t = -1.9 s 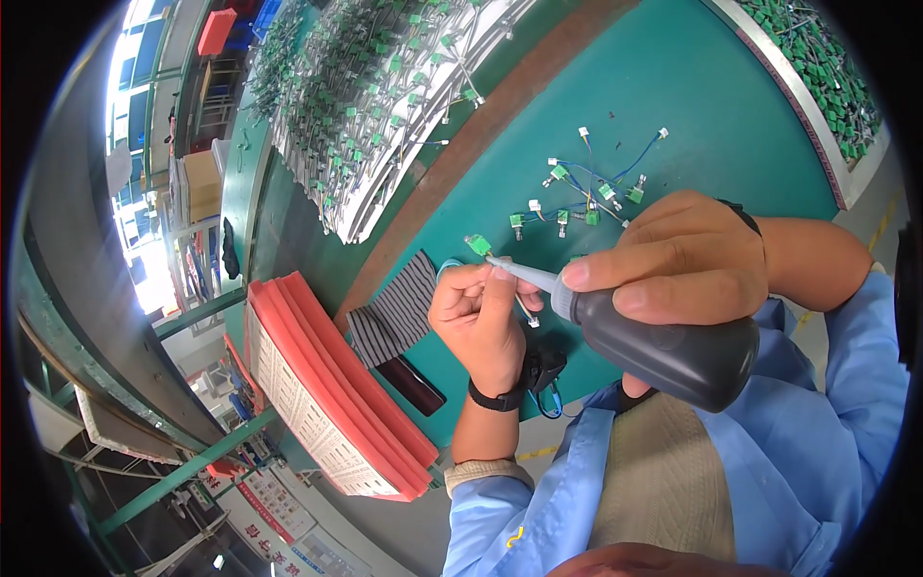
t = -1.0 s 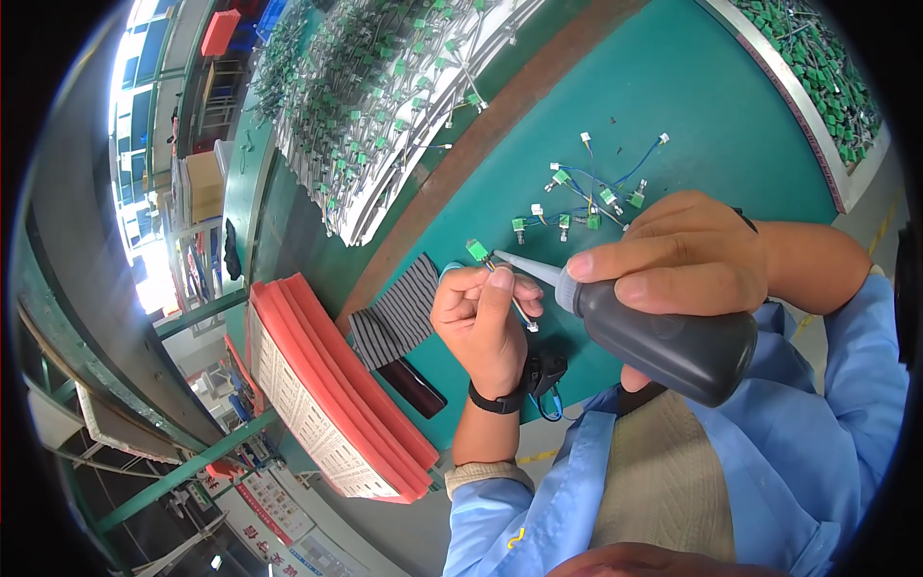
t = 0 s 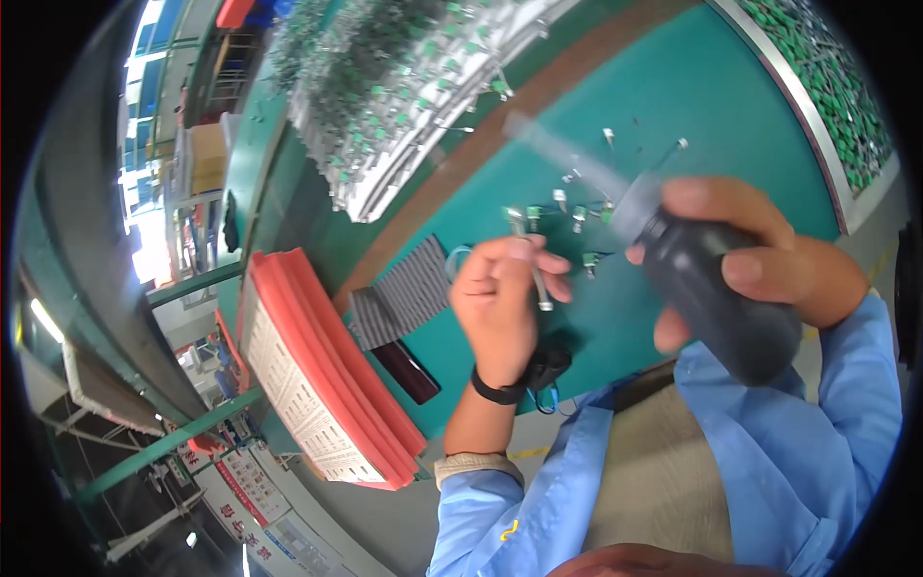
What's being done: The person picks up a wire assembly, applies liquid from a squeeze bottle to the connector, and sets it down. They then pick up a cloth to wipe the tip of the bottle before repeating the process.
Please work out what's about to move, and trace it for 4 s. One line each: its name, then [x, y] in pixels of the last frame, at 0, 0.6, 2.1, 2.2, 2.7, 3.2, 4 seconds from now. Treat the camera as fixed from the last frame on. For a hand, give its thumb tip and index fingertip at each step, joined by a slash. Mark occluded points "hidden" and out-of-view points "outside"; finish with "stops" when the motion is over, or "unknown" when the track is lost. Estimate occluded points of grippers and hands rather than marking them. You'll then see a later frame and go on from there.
dark squeeze bottle with nozzle: [699, 281] [668, 325] [673, 303] [673, 306] [680, 304] [669, 284] [600, 268]
wire assembly with green connector: [521, 234] [514, 230] [310, 170] hidden hidden hidden hidden
left hand: [522, 250]/[538, 244] [514, 251]/[529, 247] [309, 180]/[309, 174] [308, 175]/[307, 168] [304, 176]/[298, 165] [592, 270]/[596, 249] [556, 268]/[549, 247]
right hand: [652, 341]/[682, 259] [648, 346]/[657, 290] [642, 355]/[676, 268] [636, 351]/[666, 276] [636, 339]/[671, 260] [628, 322]/[682, 274] [615, 290]/[578, 295]

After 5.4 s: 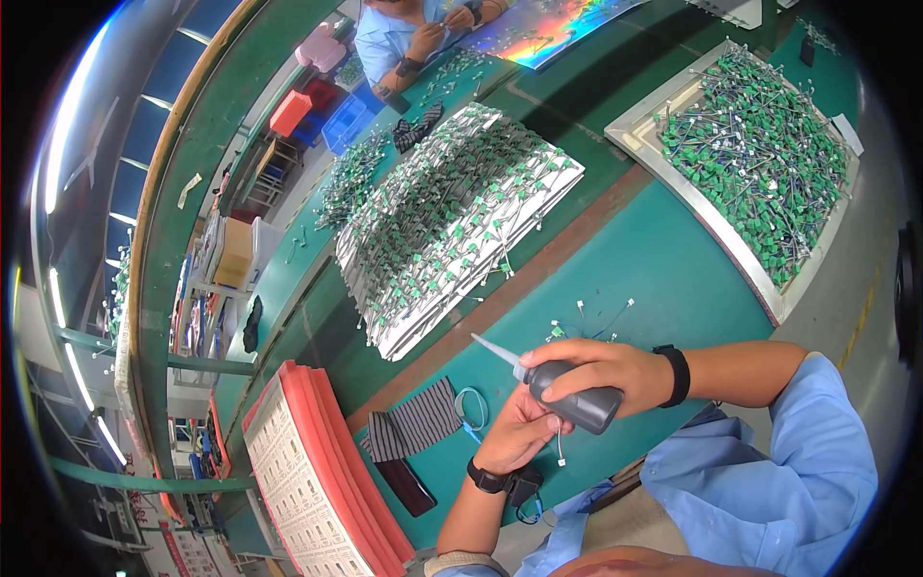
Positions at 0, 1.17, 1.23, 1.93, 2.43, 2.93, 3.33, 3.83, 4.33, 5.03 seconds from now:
dark squeeze bottle with nozzle: [565, 391] [607, 414] [607, 414] [606, 414] [607, 413] [612, 410] [572, 373] [617, 414] [604, 412] [607, 412]
wire assembly with green connector: [558, 437] [509, 375] [510, 375] [511, 373] [511, 373] [505, 371] [544, 384] [518, 367] stops
left hand: [555, 417]/[558, 382] [515, 386]/[517, 385] [517, 387]/[519, 385] [518, 387]/[517, 383] [518, 388]/[516, 384] [512, 386]/[516, 380] [534, 398]/[550, 402] [518, 383]/[530, 383] stops
right hand: [576, 425]/[551, 401] [593, 446]/[581, 391] [591, 447]/[581, 390] [593, 450]/[585, 393] [594, 450]/[589, 390] [597, 442]/[593, 386] [573, 398]/[555, 375] [598, 438]/[605, 388] [588, 439]/[586, 390] [591, 440]/[590, 389]

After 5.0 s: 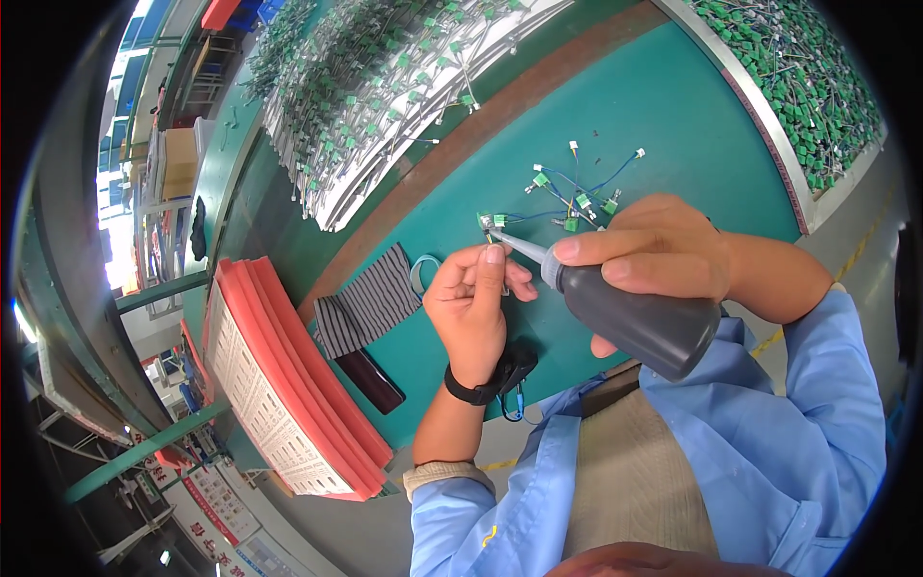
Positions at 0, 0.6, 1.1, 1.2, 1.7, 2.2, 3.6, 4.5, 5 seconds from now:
dark squeeze bottle with nozzle: [629, 307] [633, 290] [628, 281] [629, 278] [633, 262] [642, 264] [600, 248] [589, 199] [596, 122]
gray striped cloth: [366, 303] [366, 303] [366, 303] [366, 303] [366, 303] [362, 312] [433, 226] [444, 277] [400, 248]
wire assembly with green connector: [489, 232] [408, 214] [283, 161] [287, 159] hidden hidden hidden hidden hidden
left hand: [491, 253]/[503, 247] [402, 239]/[417, 226] [276, 166]/[276, 160] [283, 164]/[282, 158] [264, 192]/[256, 180] [347, 334]/[357, 349] [463, 303]/[445, 307] [394, 295]/[384, 298] [415, 268]/[399, 248]
right hand: [596, 341]/[613, 274] [596, 330]/[620, 253] [599, 327]/[617, 243] [600, 326]/[616, 240] [609, 319]/[625, 235] [623, 310]/[650, 226] [608, 327]/[579, 217] [654, 197]/[551, 153] [650, 94]/[560, 80]

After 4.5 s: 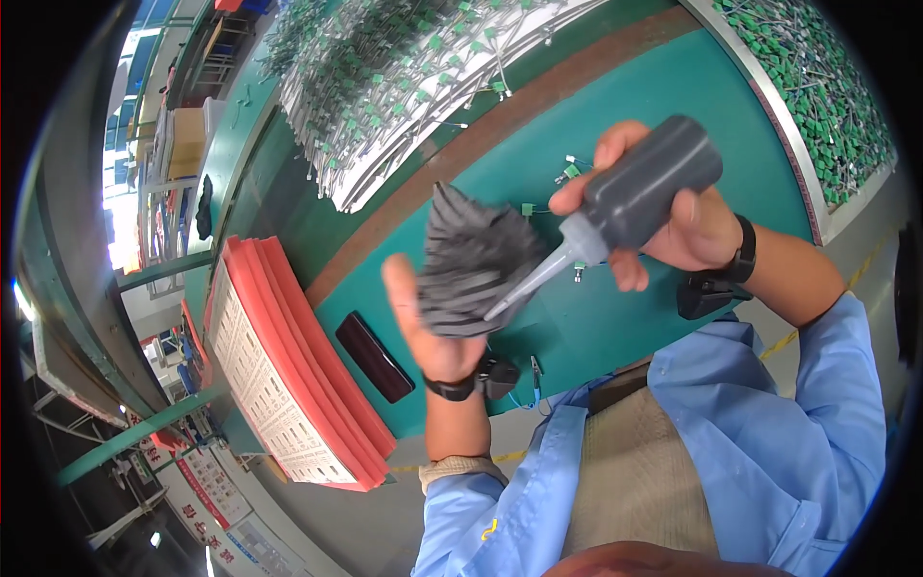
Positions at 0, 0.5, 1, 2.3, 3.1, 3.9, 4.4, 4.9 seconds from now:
dark squeeze bottle with nozzle: [637, 192] [643, 117] [625, 135] [605, 255] [602, 213] [663, 310] stops
gray striped cloth: [476, 263] [423, 231] [410, 239] stops
wire assembly with green connector: [531, 209] [531, 209] [510, 233] [593, 300] [564, 258] [509, 229] stops
left hand: [421, 279]/[407, 282] [438, 253]/[423, 231] [502, 247]/[495, 227] [580, 315]/[586, 232] [546, 275]/[550, 271] [508, 251]/[504, 250] stops
right hand: [703, 195]/[597, 143] [698, 96]/[607, 72] [645, 166]/[603, 86] [610, 300]/[587, 251] [598, 263]/[588, 194] [637, 360]/[644, 271] [632, 344]/[641, 279] [636, 359]/[646, 277]

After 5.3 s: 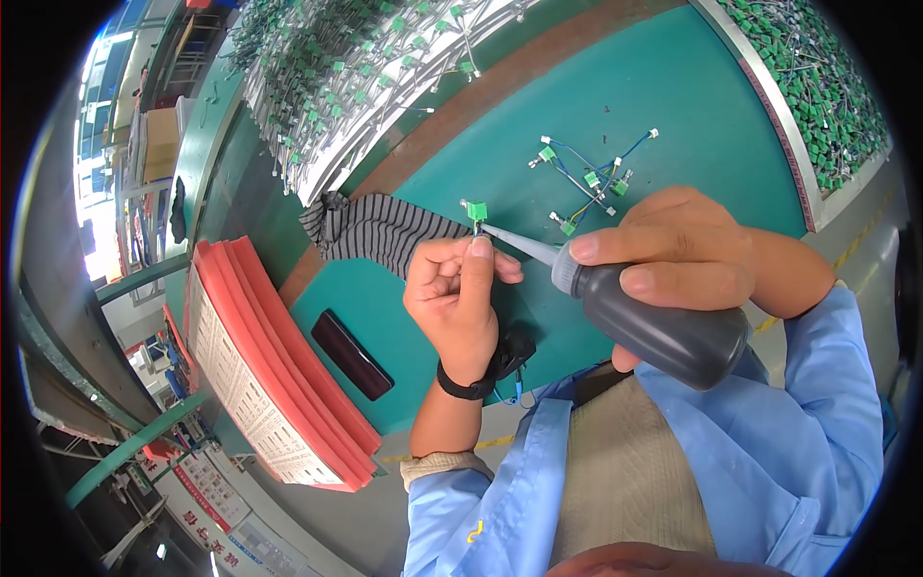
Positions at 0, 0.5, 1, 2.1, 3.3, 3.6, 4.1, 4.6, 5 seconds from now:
dark squeeze bottle with nozzle: [650, 314] [647, 308] [591, 242] [655, 313] [672, 290] [672, 286] [671, 271] [669, 256] [693, 210]
wire assembly with green connector: [477, 221] [474, 220] [551, 263] hidden [447, 242] [415, 229] [237, 147] hidden hidden
left hand: [478, 244]/[474, 245] [474, 245]/[472, 244] [535, 268]/[542, 261] unknown
right hand: [619, 360]/[628, 279] [612, 339]/[627, 280] [582, 276]/[567, 244] [617, 360]/[634, 276] [623, 332]/[680, 280] [617, 322]/[688, 276] [614, 315]/[675, 262] [614, 305]/[672, 240] [638, 265]/[716, 185]

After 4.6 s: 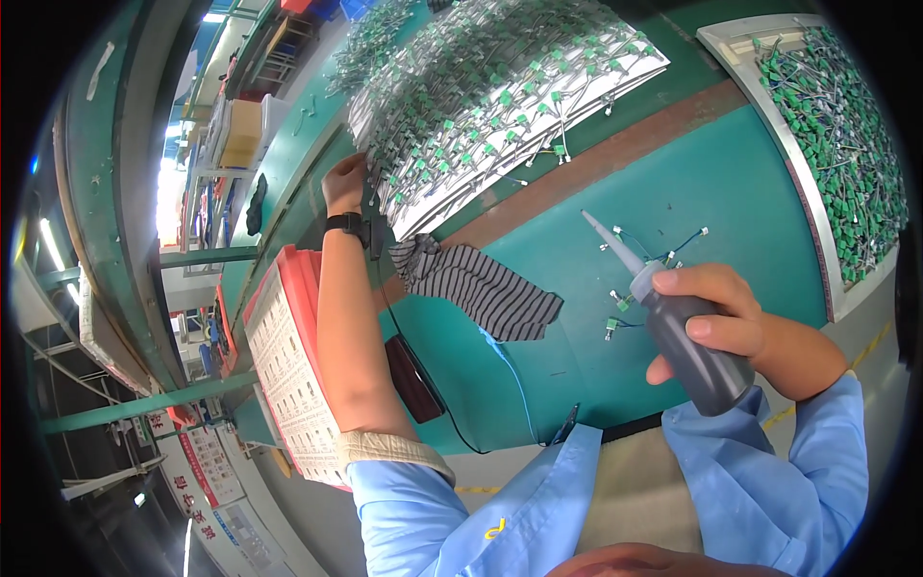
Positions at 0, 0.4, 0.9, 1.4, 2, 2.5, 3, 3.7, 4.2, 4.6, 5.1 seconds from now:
dark squeeze bottle with nozzle: [691, 340] [713, 309] [700, 316] [705, 301] [662, 311] [678, 284] [686, 263] [682, 265] [670, 296] [670, 272] [654, 290]
wire assembly with green connector: [618, 244] [618, 244] [620, 259] [612, 264] [563, 285] [619, 286] [625, 258] [623, 268] [611, 299] [605, 300] [613, 341]
left hand: [361, 164]/[358, 153] [548, 235]/[551, 204] [615, 280]/[620, 264] [610, 272]/[612, 260] [538, 281]/[533, 270] [531, 252]/[524, 228] [364, 171]/[361, 167] [395, 324]/[386, 323] [609, 306]/[609, 278] [595, 290]/[609, 267] [617, 318]/[623, 285]
right hand: [646, 373]/[690, 331] [669, 345]/[727, 294] [661, 345]/[716, 297] [663, 325]/[713, 276] [633, 319]/[647, 298] [648, 296]/[667, 263] [653, 284]/[678, 246] [653, 270]/[678, 242] [647, 290]/[660, 276] [640, 295]/[657, 248] [632, 321]/[641, 277]

